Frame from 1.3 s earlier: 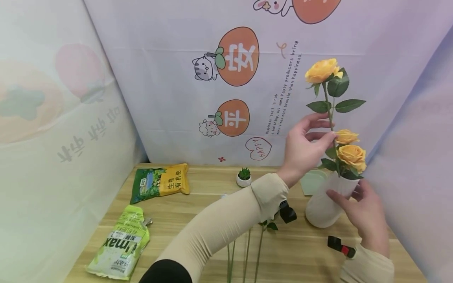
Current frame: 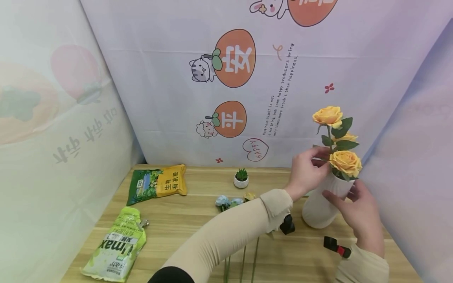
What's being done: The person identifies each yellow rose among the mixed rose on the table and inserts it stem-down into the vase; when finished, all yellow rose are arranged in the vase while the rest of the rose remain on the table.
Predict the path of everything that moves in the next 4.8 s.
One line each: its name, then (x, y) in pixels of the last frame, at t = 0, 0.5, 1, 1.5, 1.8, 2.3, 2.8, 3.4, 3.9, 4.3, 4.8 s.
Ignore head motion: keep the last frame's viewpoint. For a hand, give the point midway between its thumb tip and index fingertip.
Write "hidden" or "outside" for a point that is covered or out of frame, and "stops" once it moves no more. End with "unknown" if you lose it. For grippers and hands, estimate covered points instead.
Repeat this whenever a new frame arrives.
yellow rose: (328, 117) (323, 126) (328, 140) stops
left hand: (337, 157) (334, 156) (337, 168) (320, 170) (292, 174) (257, 200) (251, 221) (255, 231) (257, 235) (255, 233) (251, 229)

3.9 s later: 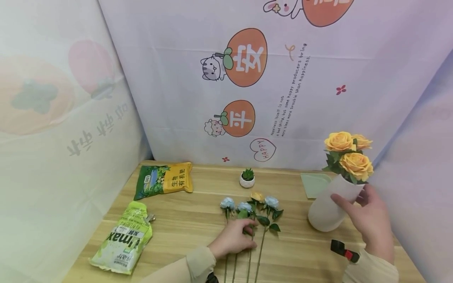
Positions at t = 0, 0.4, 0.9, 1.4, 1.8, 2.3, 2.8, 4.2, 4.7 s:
yellow rose: (257, 197) (256, 196) (256, 194) (259, 193) (262, 190) (263, 170) (271, 131) (350, 69) (360, 76)
left hand: (262, 236) (260, 233) (257, 230) (256, 231) (257, 231) (259, 211) (269, 180) (354, 135) (357, 137)

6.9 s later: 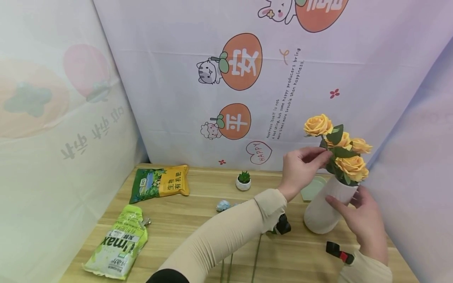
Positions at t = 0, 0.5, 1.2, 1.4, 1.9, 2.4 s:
yellow rose: (319, 126) (322, 133) (331, 146) stops
left hand: (334, 154) (339, 163) (341, 174) (341, 176) (333, 180) (286, 186)

